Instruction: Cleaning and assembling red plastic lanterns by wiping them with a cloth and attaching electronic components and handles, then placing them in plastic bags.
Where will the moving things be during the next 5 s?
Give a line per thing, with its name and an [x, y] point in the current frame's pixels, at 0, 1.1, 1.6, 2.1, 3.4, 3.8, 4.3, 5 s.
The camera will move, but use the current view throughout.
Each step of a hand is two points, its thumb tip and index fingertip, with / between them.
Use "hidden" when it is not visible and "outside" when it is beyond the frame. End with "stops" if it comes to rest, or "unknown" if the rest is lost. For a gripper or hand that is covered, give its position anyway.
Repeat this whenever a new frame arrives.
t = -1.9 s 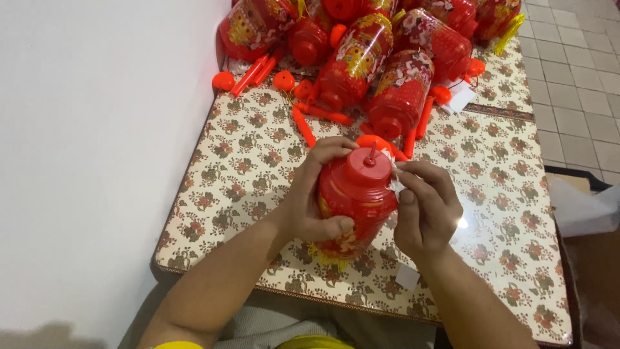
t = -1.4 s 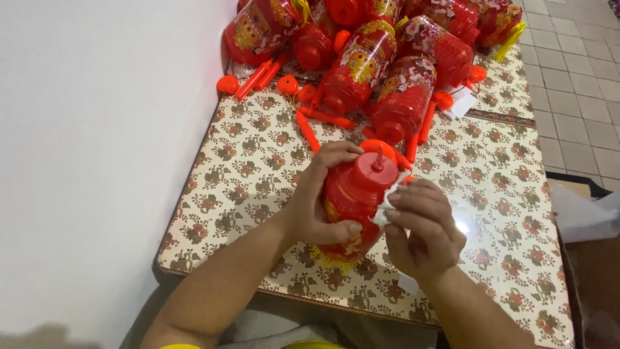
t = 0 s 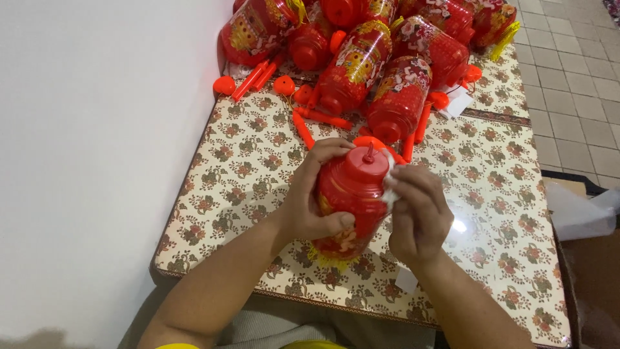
red printed lantern with yellow tassel: [350, 204] [328, 188] [345, 206] [345, 208] [341, 193] [344, 211] [345, 197] [349, 201]
crumpled white wipe: [390, 186] [361, 224] [385, 190] [378, 197] [335, 238] [382, 188] [358, 205] [380, 194]
red heart-shaped battery case: [369, 143] [321, 109] [339, 132] [358, 142] hidden [361, 144] [367, 142] [375, 139]
left hand: [354, 219]/[350, 152] [288, 158]/[301, 125] [340, 188]/[343, 145] [350, 199]/[350, 152] [336, 178]/[335, 138] [348, 195]/[356, 153] [349, 184]/[352, 139] [346, 185]/[359, 142]
right hand: [405, 200]/[388, 183] [356, 242]/[356, 233] [389, 198]/[392, 189] [372, 206]/[373, 200] [339, 242]/[334, 245] [391, 197]/[386, 193] [364, 214]/[361, 217] [379, 206]/[383, 203]

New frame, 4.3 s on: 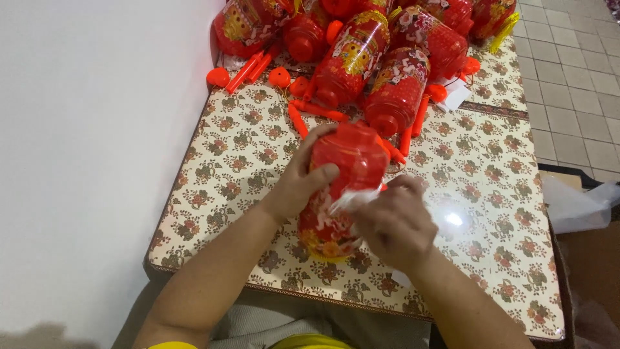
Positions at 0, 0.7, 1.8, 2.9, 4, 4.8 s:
red printed lantern with yellow tassel: [341, 192] [345, 196] [322, 155] [356, 176] [349, 148] [345, 149]
crumpled white wipe: [355, 200] [377, 188] [349, 202] [379, 176] [413, 182] [379, 181]
red heart-shaped battery case: [363, 135] [372, 132] hidden [317, 136] [265, 149] [275, 153]
left hand: [345, 179]/[348, 132] [342, 180]/[355, 135] [276, 134]/[289, 107] [365, 224]/[362, 136] [339, 178]/[312, 116] [354, 184]/[321, 108]
right hand: [361, 209]/[357, 212] [375, 200]/[379, 198] [358, 211]/[356, 211] [396, 194]/[385, 169] [425, 180]/[413, 176] [391, 182]/[385, 151]

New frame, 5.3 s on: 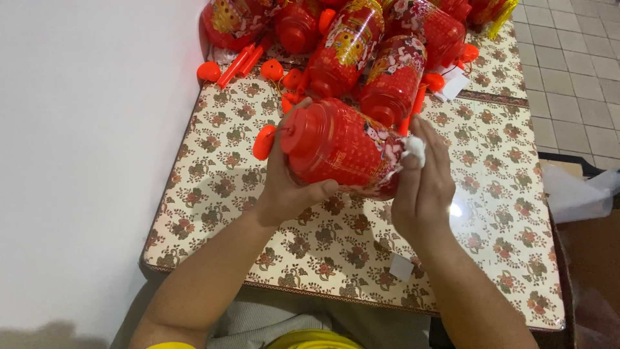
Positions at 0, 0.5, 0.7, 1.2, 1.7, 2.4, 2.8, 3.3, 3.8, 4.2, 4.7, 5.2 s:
red printed lantern with yellow tassel: [344, 150] [321, 166] [321, 167] [323, 163] [331, 155] [320, 151] [323, 148] [336, 151] [349, 159] [349, 167] [352, 165] [348, 158]
crumpled white wipe: [414, 150] [394, 158] [386, 161] [367, 169] [336, 193] [332, 196] [338, 183] [360, 169] [364, 165] [420, 176] [424, 181] [413, 172]
red heart-shaped battery case: [264, 142] [260, 110] [268, 108] [275, 106] [286, 104] [279, 102] [274, 108] hidden hidden hidden hidden hidden
left hand: [344, 192]/[309, 106] [281, 141]/[303, 101] [286, 137]/[308, 99] [286, 140]/[302, 109] [313, 141]/[311, 113] [292, 130]/[296, 109] [289, 131]/[308, 110] [323, 154]/[293, 118] [352, 181]/[359, 133] [310, 169]/[349, 122] [344, 164]/[343, 127] [357, 172]/[345, 132]
right hand: [417, 162]/[412, 126] [378, 180]/[366, 159] [375, 180]/[371, 161] [362, 199]/[364, 192] [343, 218]/[333, 218] [336, 209]/[334, 195] [333, 210]/[342, 180] [343, 210]/[368, 158] [357, 208]/[368, 151] [412, 175]/[422, 168] [410, 181]/[440, 183] [420, 178]/[420, 175]

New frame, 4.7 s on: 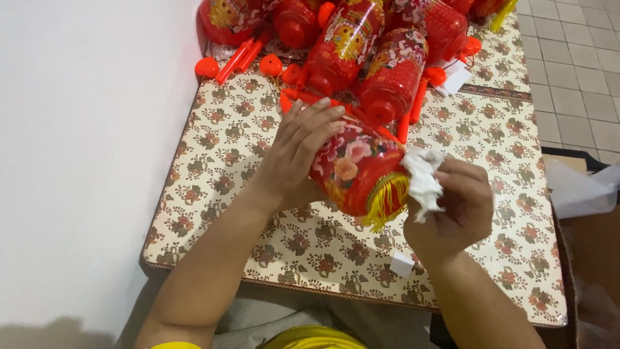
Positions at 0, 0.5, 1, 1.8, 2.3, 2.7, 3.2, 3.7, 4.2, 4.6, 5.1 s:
red printed lantern with yellow tassel: [351, 163] [346, 156] [345, 156] [344, 154] [347, 157] [347, 153] [345, 154] [346, 151] [346, 153] [347, 152] [346, 145]
crumpled white wipe: [423, 179] [412, 170] [405, 175] [404, 161] [383, 186] [376, 182] [427, 153] [385, 183] [406, 158] [406, 149] [414, 153]
left hand: [342, 162]/[342, 125] [356, 169]/[343, 130] [356, 166]/[351, 137] [346, 155]/[333, 122] [357, 174]/[348, 132] [357, 172]/[346, 128] [335, 145]/[332, 114] [345, 158]/[326, 114] [351, 164]/[339, 124] [346, 162]/[328, 121] [338, 153]/[318, 112]
right hand: [409, 179]/[440, 181] [419, 176]/[419, 173] [409, 178]/[413, 174] [424, 181]/[415, 167] [358, 206]/[365, 202] [367, 203]/[367, 202] [435, 163]/[433, 151] [398, 195]/[390, 199] [426, 171]/[416, 175] [424, 164]/[408, 155] [399, 164]/[400, 156]

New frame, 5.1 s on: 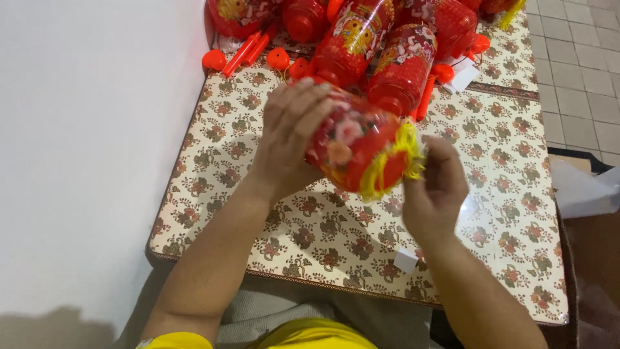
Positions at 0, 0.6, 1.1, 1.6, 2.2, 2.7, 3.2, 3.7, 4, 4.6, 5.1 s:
red printed lantern with yellow tassel: [353, 139] [354, 139] [352, 146] [363, 150] [348, 136] [346, 101] [357, 97] [434, 116] [450, 111] [486, 111] [485, 114]
crumpled white wipe: [421, 147] [358, 191] [396, 167] [444, 136] [420, 154] [378, 162] [362, 185] [366, 187] stops
red heart-shaped battery case: hidden hidden hidden hidden hidden [293, 175] [304, 183] [358, 190] [353, 193] [377, 188] [372, 168]
red plastic handle stick: hidden hidden hidden hidden hidden hidden hidden [332, 143] [324, 148] [340, 154] [358, 202]
red plastic handle stick: hidden hidden hidden hidden hidden hidden hidden [296, 108] [295, 109] [285, 118] [291, 121]
left hand: [344, 147]/[327, 104] [353, 153]/[345, 109] [357, 173]/[353, 119] [351, 197]/[332, 111] [330, 151]/[311, 99] [289, 111]/[290, 93] [300, 119]/[310, 96] [319, 155]/[350, 140] [326, 164]/[338, 159] [345, 159]/[346, 149] [351, 179]/[362, 161]
right hand: [406, 158]/[407, 150] [356, 209]/[353, 216] [348, 195]/[387, 140] [419, 153]/[422, 120] [417, 155]/[414, 130] [389, 174]/[367, 166] [345, 186]/[349, 157] [425, 144]/[420, 113] [449, 148]/[435, 103] [493, 159]/[472, 107] [511, 165]/[484, 107]

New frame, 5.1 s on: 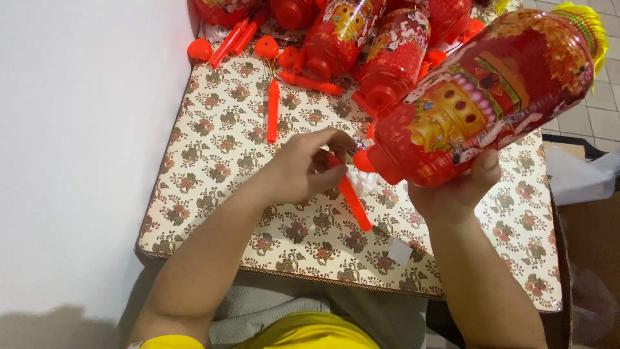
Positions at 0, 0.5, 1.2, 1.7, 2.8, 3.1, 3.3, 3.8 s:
red printed lantern with yellow tassel: [480, 102] [479, 101] [457, 102] [351, 128] [227, 126] [198, 168] [219, 121] [219, 121]
red heart-shaped battery case: [364, 160] [355, 138] [354, 178] hidden [351, 164] [318, 178] [311, 178] [363, 186]
red plastic handle stick: [351, 196] [345, 181] [363, 209] [350, 221] [395, 232] [407, 216] [411, 216] [421, 215]
left hand: [343, 172]/[354, 153] [329, 147]/[335, 127] [334, 181]/[337, 178] [353, 202]/[328, 90] [192, 141]/[220, 101] [183, 181]/[195, 153] [181, 224]/[163, 212] [359, 206]/[377, 167]
right hand: [506, 154]/[479, 94] [502, 155]/[472, 98] [475, 146]/[432, 115] [347, 209]/[358, 150] [355, 181]/[350, 193] [366, 185]/[357, 187] [357, 188]/[346, 188] [368, 204]/[347, 179]

